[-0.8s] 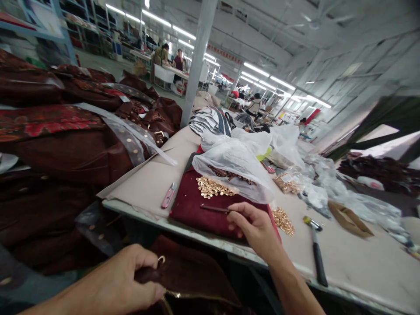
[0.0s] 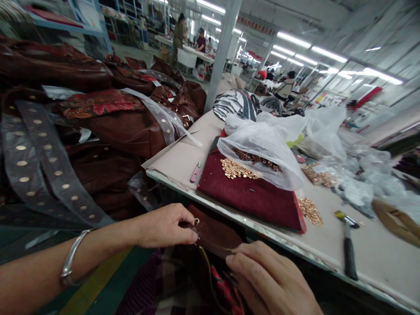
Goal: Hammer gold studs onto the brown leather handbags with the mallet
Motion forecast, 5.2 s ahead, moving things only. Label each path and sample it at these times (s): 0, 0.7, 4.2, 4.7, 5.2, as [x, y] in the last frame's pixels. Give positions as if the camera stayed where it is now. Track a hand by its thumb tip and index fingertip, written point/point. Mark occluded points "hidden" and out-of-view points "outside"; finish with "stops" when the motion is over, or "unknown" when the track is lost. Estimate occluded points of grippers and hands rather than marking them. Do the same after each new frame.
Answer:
brown leather handbag: [210, 258] [213, 263] [229, 230] [225, 228] [222, 227]
yellow-tipped mallet: [348, 242] [348, 242] hidden [362, 237] [356, 241]
brown leather zipper pull strip: [220, 249] [218, 248] [256, 205] [250, 214] [243, 223]
left hand: [195, 238]/[183, 241] [194, 238]/[185, 239] [234, 215]/[249, 203] unknown
right hand: [242, 271]/[230, 266] [253, 273]/[237, 268] unknown

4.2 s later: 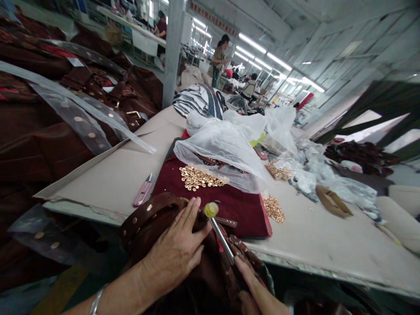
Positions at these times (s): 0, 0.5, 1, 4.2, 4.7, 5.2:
brown leather handbag: [190, 267] [186, 265] [181, 264] hidden hidden hidden
brown leather zipper pull strip: [223, 222] [216, 235] [209, 249] hidden hidden hidden

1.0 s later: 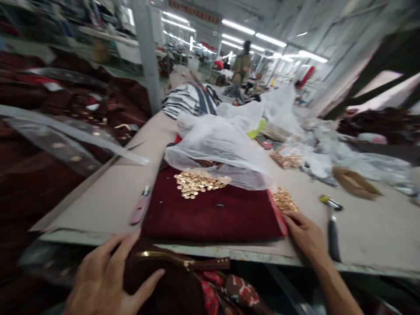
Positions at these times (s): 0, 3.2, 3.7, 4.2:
right hand: [283, 218]/[279, 217] [233, 267]/[225, 261] [188, 199]/[187, 199] [198, 213]/[195, 217]

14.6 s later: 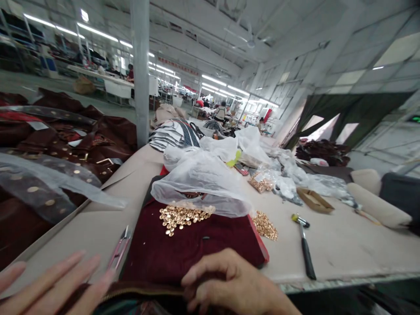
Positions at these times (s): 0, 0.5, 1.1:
brown leather handbag: [148, 300] outside outside
right hand: [190, 288]/[181, 279] [186, 193]/[187, 192] [164, 287]/[162, 294]

